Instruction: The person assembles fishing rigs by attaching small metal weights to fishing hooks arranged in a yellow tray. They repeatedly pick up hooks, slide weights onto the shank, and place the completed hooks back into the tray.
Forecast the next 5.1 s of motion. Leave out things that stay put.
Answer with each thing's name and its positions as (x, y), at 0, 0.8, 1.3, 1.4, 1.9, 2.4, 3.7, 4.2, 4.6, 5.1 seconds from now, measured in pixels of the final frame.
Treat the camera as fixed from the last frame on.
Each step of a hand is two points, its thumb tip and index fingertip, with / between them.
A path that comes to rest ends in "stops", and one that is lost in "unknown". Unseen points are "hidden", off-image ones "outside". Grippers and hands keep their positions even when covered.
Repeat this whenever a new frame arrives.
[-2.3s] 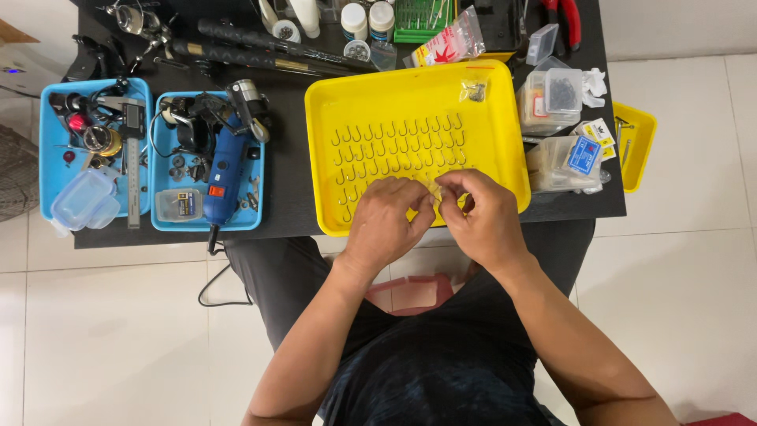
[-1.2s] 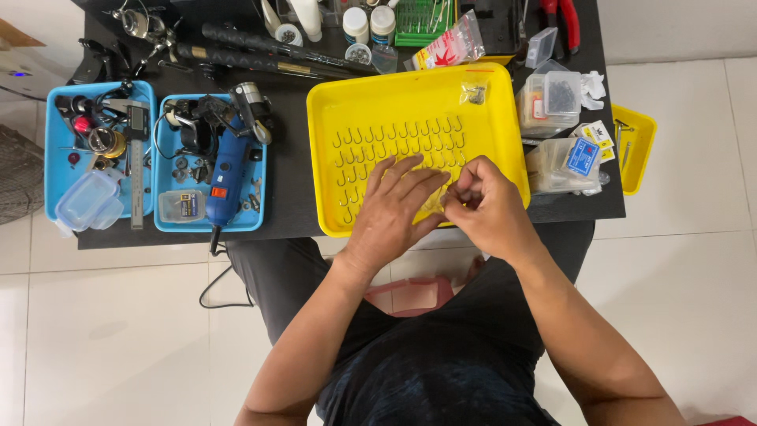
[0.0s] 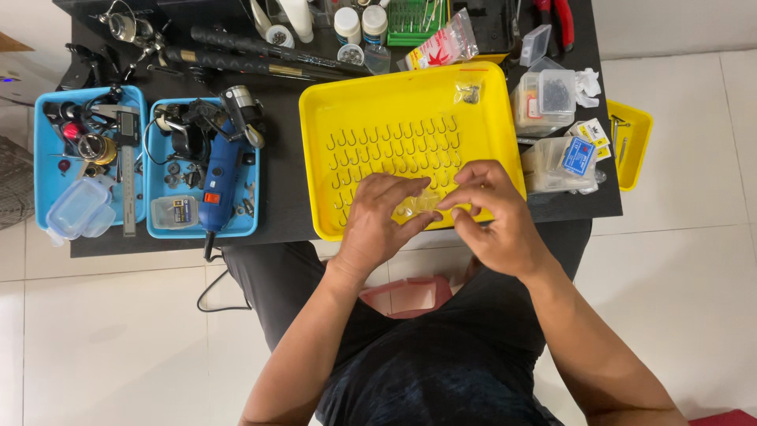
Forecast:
small clear plastic bag: (419, 206) (423, 205) (429, 205) (430, 205) (432, 210) (422, 209) (410, 220) (399, 215) (401, 204) (406, 201)
dark metal fishing hook: (452, 124) (452, 124) (452, 124) (452, 124) (452, 124) (452, 124) (452, 124) (444, 142) (438, 158) (428, 181)
left hand: (434, 214)/(429, 183) (433, 223)/(439, 190) (446, 231)/(450, 192) (445, 230)/(452, 194) (445, 233)/(455, 193) (440, 230)/(444, 188) (430, 245)/(423, 195) (416, 236)/(405, 190) (417, 220)/(405, 177) (428, 215)/(415, 175)
right hand: (456, 207)/(445, 202) (432, 219)/(426, 215) (440, 215)/(442, 222) (443, 214)/(443, 223) (446, 219)/(442, 222) (446, 224)/(431, 216) (486, 160)/(480, 154) (451, 105)/(455, 107) (451, 105)/(455, 106) (437, 177)/(435, 175)

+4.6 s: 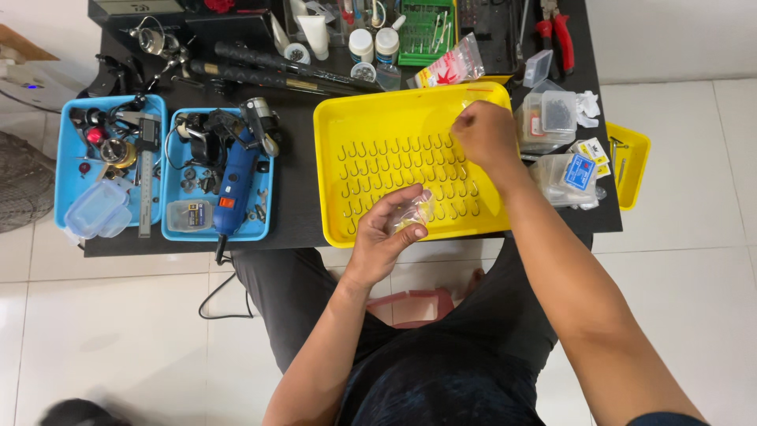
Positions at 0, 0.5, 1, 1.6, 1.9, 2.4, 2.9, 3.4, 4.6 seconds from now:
small clear plastic bag: (410, 214) (415, 212) (420, 211) (422, 212) (428, 213) (434, 223) (418, 219) (418, 218) (426, 213)
dark metal fishing hook: (447, 173) (438, 192) (437, 190) hidden hidden hidden hidden hidden hidden
left hand: (426, 230)/(415, 189) (437, 226)/(425, 188) (438, 230)/(423, 185) (431, 222)/(426, 192) (439, 249)/(426, 181) (447, 254)/(441, 207) (433, 248)/(426, 203) (434, 239)/(424, 200) (445, 234)/(430, 189)
right hand: (459, 124)/(462, 124) (448, 189)/(446, 188) (448, 190)/(446, 181) (441, 192)/(431, 188) (447, 191)/(436, 187) (440, 205)/(428, 208) (468, 130)/(465, 122) (448, 125)/(455, 130) (455, 177)/(452, 178)

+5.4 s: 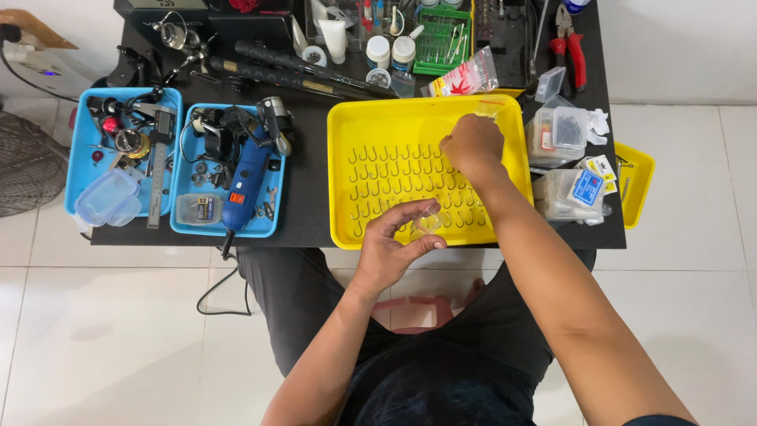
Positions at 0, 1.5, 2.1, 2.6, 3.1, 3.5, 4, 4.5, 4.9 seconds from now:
dark metal fishing hook: (435, 150) (435, 150) (440, 176) (445, 205) hidden hidden hidden hidden hidden
dark metal fishing hook: (425, 150) (425, 150) (425, 150) (425, 150) (425, 150) (425, 150) (436, 170) (451, 197) hidden
right hand: (450, 136)/(454, 144) (447, 136)/(449, 142) (437, 137)/(441, 142) (455, 205)/(454, 208) (459, 183)/(458, 188) (430, 139)/(432, 146) (429, 141)/(433, 149) (456, 184)/(453, 187) (444, 207)/(442, 205)

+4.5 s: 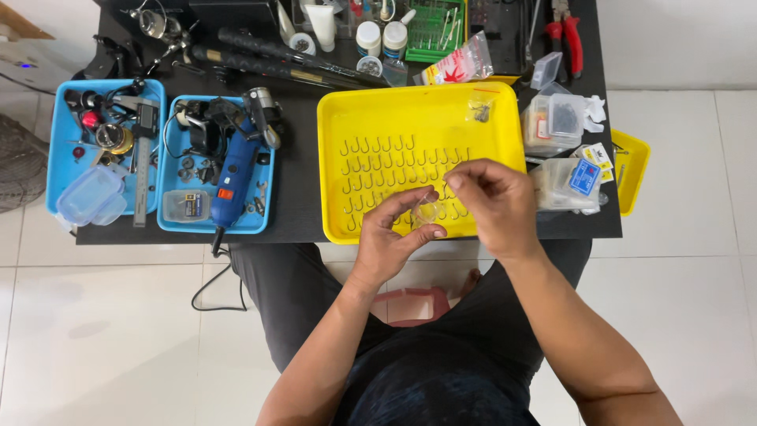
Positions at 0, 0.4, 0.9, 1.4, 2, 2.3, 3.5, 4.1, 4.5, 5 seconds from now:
small clear plastic bag: (427, 213) (429, 217) (415, 220) (405, 223) (414, 214) (423, 217) (395, 226) (421, 216) (408, 217) (395, 215)
dark metal fishing hook: (409, 142) (409, 142) (409, 142) (417, 161) (429, 192) hidden hidden hidden hidden hidden
left hand: (446, 233)/(431, 189) (448, 233)/(433, 188) (435, 241)/(419, 199) (424, 243)/(408, 203) (433, 235)/(417, 192) (442, 236)/(426, 192) (416, 245)/(396, 204) (439, 231)/(423, 191) (427, 236)/(409, 194) (415, 231)/(397, 190)
right hand: (451, 175)/(448, 179) (439, 199)/(437, 198) (436, 134)/(437, 140) (411, 130)/(416, 136) (435, 181)/(433, 179) (431, 204)/(427, 200) (395, 129)/(400, 132) (424, 196)/(420, 193) (418, 138)/(417, 139) (386, 133)/(392, 140)

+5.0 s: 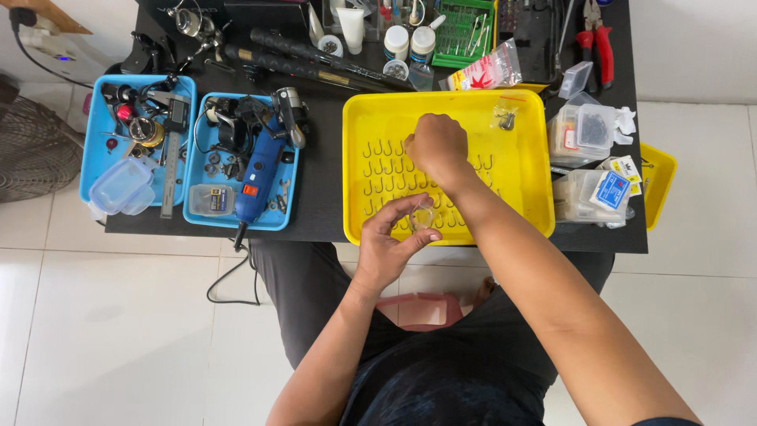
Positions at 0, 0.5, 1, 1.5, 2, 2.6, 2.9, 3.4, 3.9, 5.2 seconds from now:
right hand: (412, 137)/(417, 144) (421, 131)/(416, 134) (423, 145)/(423, 151) (463, 205)/(467, 217) (451, 165)/(446, 167) (397, 138)/(411, 136) (396, 136)/(410, 136) (433, 199)/(428, 199) (410, 130)/(408, 133) (430, 198)/(426, 195)

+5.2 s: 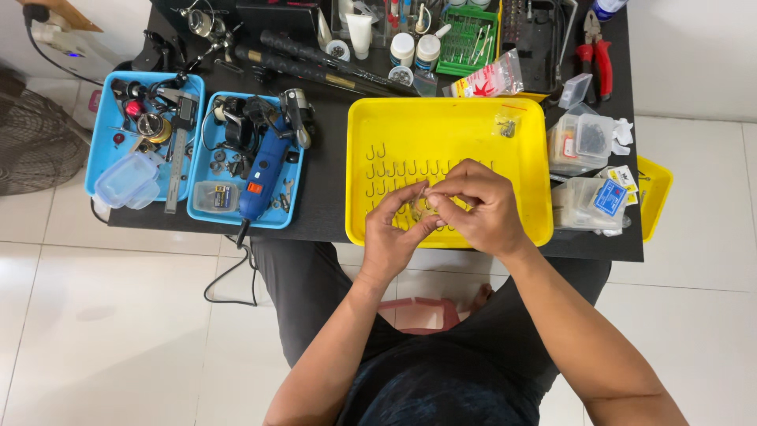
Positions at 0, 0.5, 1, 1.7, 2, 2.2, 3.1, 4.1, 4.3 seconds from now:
small clear plastic bag: (422, 209) (409, 217) (397, 214) (429, 214) (426, 215) (412, 219) (394, 217) (448, 211) (450, 207)
left hand: (443, 222)/(423, 184) (431, 233)/(409, 196) (417, 231)/(395, 195) (450, 229)/(430, 190) (445, 233)/(424, 193) (433, 235)/(412, 198) (414, 229)/(392, 194) (460, 216)/(449, 180) (469, 226)/(452, 178)
right hand: (433, 197)/(430, 194) (403, 139)/(405, 143) (379, 140)/(392, 141) (438, 204)/(435, 199) (439, 177)/(431, 177) (400, 146)/(401, 146) (386, 140)/(386, 140) (455, 221)/(457, 214) (469, 213)/(464, 206)

